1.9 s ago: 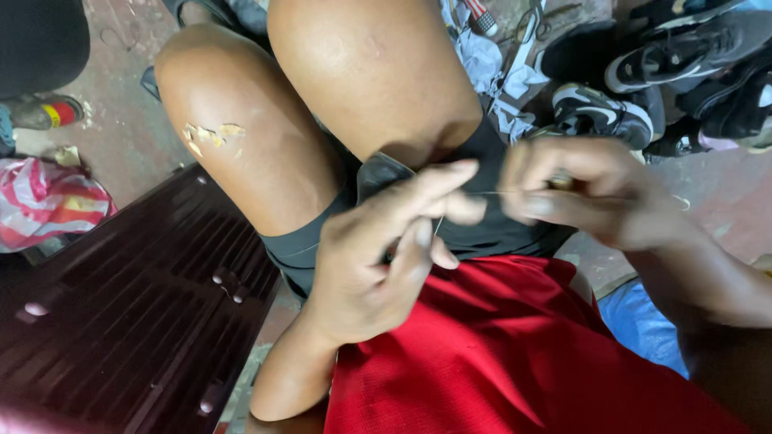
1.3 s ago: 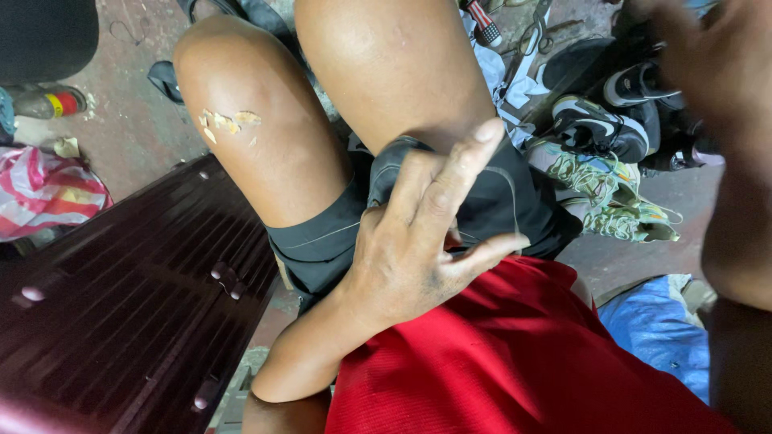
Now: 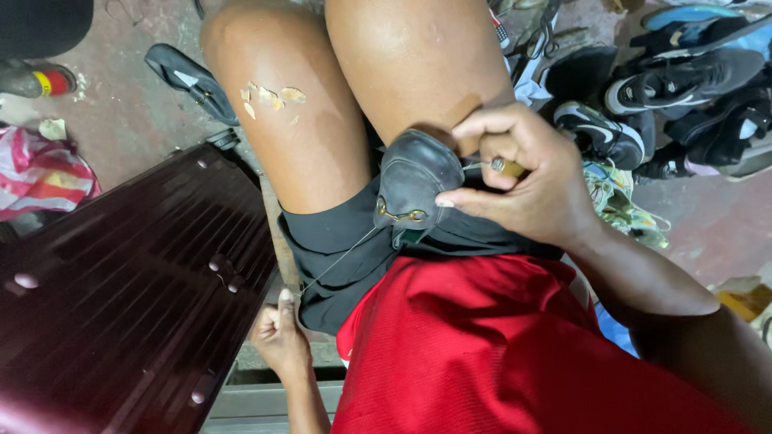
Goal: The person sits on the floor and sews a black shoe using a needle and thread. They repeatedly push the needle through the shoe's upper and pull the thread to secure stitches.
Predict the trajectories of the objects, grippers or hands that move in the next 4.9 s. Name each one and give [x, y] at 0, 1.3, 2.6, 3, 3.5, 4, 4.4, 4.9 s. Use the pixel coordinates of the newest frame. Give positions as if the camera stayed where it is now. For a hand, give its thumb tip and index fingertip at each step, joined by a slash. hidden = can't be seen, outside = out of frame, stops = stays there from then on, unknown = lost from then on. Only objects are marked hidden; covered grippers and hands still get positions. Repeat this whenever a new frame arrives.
black leather loafer with gold buckle: [416, 183] [360, 180] [354, 182] [375, 166] [342, 192] [332, 198] [337, 193] [376, 188]
wooden-handled stitching awl: [504, 166] [387, 145] [441, 121] [489, 145] [433, 210] [399, 216] [394, 214] [421, 197]
thin sewing thread: [340, 257] [350, 239] [291, 229] [396, 151] stops
left hand: [284, 290]/[282, 325] [352, 244]/[342, 260] [265, 242]/[266, 243] [419, 173]/[324, 99] [346, 235]/[315, 144] [342, 250]/[313, 149] [360, 247]/[316, 143] [397, 229]/[365, 131]
right hand: [446, 202]/[468, 132] [364, 198]/[385, 138] [426, 61]/[438, 113] [505, 90]/[478, 125] [412, 214]/[380, 189] [382, 219]/[339, 199] [413, 218]/[361, 197] [472, 204]/[422, 184]

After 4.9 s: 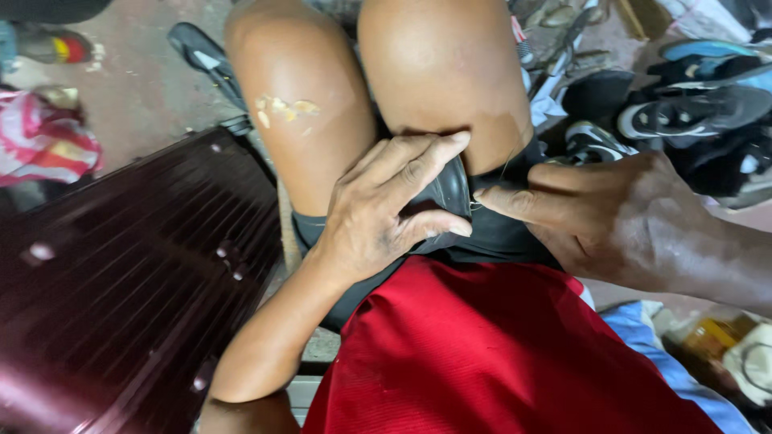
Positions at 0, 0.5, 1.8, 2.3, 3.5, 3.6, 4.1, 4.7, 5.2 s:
black leather loafer with gold buckle: [446, 193] [466, 176] [465, 201] [461, 188] [448, 205] [447, 209] [458, 180] [466, 179] [470, 176]
wooden-handled stitching awl: [485, 205] [502, 195] [536, 212] hidden hidden hidden hidden hidden hidden
thin sewing thread: [507, 164] [507, 164] [347, 231] [352, 222] [364, 221] [358, 229] [369, 207] [411, 211] [404, 227]
left hand: [468, 235]/[459, 136] [482, 211]/[469, 118] [420, 250]/[425, 222] [428, 229]/[440, 195] [471, 266]/[467, 221] [465, 271]/[461, 231] [447, 239]/[444, 194] [380, 223]/[371, 218] [350, 254]/[359, 259]
right hand: [535, 216]/[490, 192] [533, 204]/[503, 188] [556, 226]/[542, 209] [560, 213]/[556, 207] [553, 224]/[548, 212] [554, 223]/[546, 214] [558, 195]/[570, 192] [560, 183]/[575, 186] [574, 190]/[564, 184]

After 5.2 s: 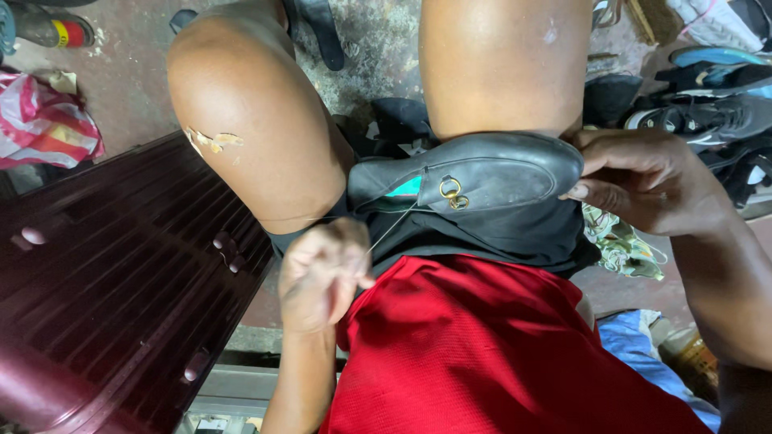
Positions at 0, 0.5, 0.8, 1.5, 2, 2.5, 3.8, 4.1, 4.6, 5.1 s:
black leather loafer with gold buckle: [468, 175] [479, 172] [479, 179] [481, 187] [505, 189] stops
thin sewing thread: [392, 227] [342, 198] [328, 207] [334, 209] [347, 204] [351, 200] stops
left hand: [339, 252]/[348, 257] [414, 206]/[419, 181] [417, 208]/[430, 188] [443, 222]/[444, 214] [469, 232]/[457, 241] [477, 232]/[477, 230] [469, 241]/[452, 236] [471, 238]/[460, 234] [470, 239]/[457, 242] [475, 234]/[472, 229]
right hand: [573, 193]/[563, 187] [576, 191]/[562, 179] [579, 193]/[563, 183] [576, 206]/[564, 196] [616, 214]/[597, 195] [604, 213]/[603, 211] [582, 215]/[601, 210] [576, 216]/[591, 206] [582, 206]/[598, 216] [587, 218]/[597, 221]

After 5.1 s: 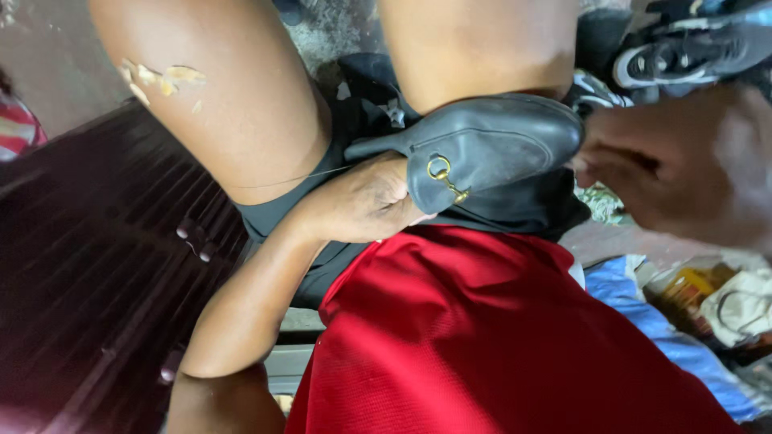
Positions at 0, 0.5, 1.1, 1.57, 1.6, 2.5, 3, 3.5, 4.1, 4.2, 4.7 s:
black leather loafer with gold buckle: [476, 145] [476, 147] [475, 141] [476, 138] [474, 138] [443, 143] [514, 144] [421, 133] [369, 172] [369, 172] [366, 147]
wooden-handled stitching awl: hidden hidden [587, 141] [585, 144] [585, 145] [610, 118] [633, 145] [581, 145] [480, 206] [515, 212] [520, 201]
thin sewing thread: [304, 177] [301, 174] [299, 177] [291, 183] [291, 185] [558, 128] [527, 157] [514, 157] [392, 204] [433, 207] [449, 221]
left hand: [448, 201]/[445, 195] [442, 200]/[447, 190] [444, 199]/[447, 193] [437, 204]/[434, 205] [438, 206]/[438, 203] [387, 190]/[409, 178] [550, 214]/[535, 192] [502, 198]/[514, 175] [352, 252]/[349, 200] [368, 264]/[376, 193] [490, 246]/[446, 147]
right hand: [575, 172]/[587, 174] [565, 163]/[581, 156] [564, 158]/[575, 164] [555, 153]/[567, 163] [551, 152]/[567, 161] [545, 157]/[639, 116] [580, 174]/[654, 141] [527, 186]/[597, 146] [438, 239]/[439, 205] [479, 235]/[471, 220] [481, 143]/[488, 125]

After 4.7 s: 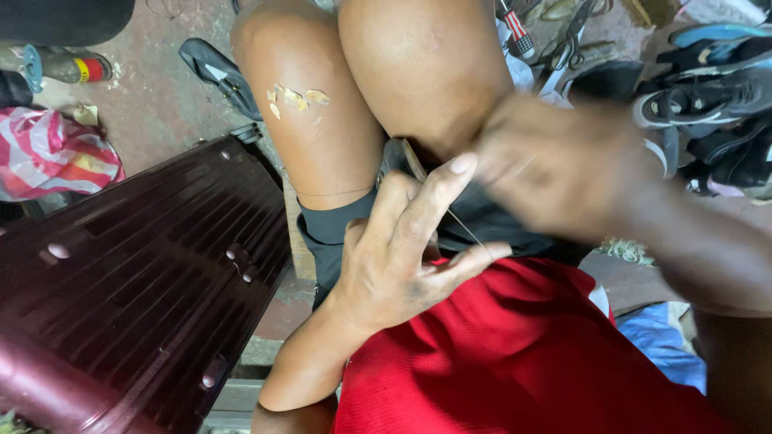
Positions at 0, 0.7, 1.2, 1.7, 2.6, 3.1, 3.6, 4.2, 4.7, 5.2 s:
black leather loafer with gold buckle: [401, 164] [380, 170] [385, 179] [444, 165] [422, 172] [416, 161] [410, 156] [419, 161] [419, 161] [393, 161]
wooden-handled stitching awl: [528, 216] [532, 197] [464, 167] [533, 144] [537, 163] [476, 133] [475, 114] [514, 101] [527, 102] [621, 112]
thin sewing thread: [466, 227] [460, 197] [362, 226] [309, 242] [369, 203] [352, 200] [355, 185] [340, 176] [486, 126] [486, 126]
left hand: [501, 248]/[457, 160] [425, 247]/[413, 202] [375, 231]/[337, 183] [244, 265]/[245, 305] [383, 206]/[368, 239] [333, 226]/[343, 240] [386, 207]/[368, 232] [376, 200]/[357, 228] [237, 191]/[182, 189] [431, 200]/[368, 91]
right hand: [492, 168]/[497, 153] [537, 195]/[501, 167] [424, 202]/[405, 132] [471, 182]/[474, 105] [496, 225]/[475, 82] [420, 187]/[408, 95] [429, 146]/[401, 83] [514, 75]/[516, 100] [536, 26]/[524, 82] [651, 57]/[592, 85]

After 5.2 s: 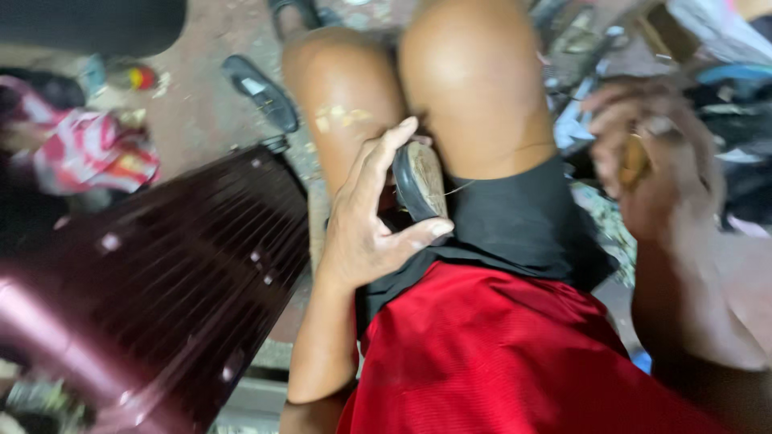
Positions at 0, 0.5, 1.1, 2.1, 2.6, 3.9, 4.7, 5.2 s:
black leather loafer with gold buckle: [420, 187] [411, 231] [417, 225] [447, 208] [473, 215] [503, 210] [469, 201] [475, 193]
wooden-handled stitching awl: [632, 159] [460, 242] [481, 246] [510, 223] [518, 220] hidden [597, 223] [596, 210]
left hand: [453, 226]/[405, 128] [388, 288]/[378, 171] [418, 283]/[397, 171] [477, 257]/[455, 163] [495, 243]/[480, 160] [508, 231]/[486, 156] [405, 254]/[421, 217] [457, 232]/[473, 199]
right hand: [660, 114]/[606, 133] [437, 237]/[403, 217] [454, 241]/[418, 216] [530, 220]/[474, 201] [567, 242]/[524, 212] [570, 236]/[533, 207] [592, 226]/[572, 214] [604, 210]/[575, 196]

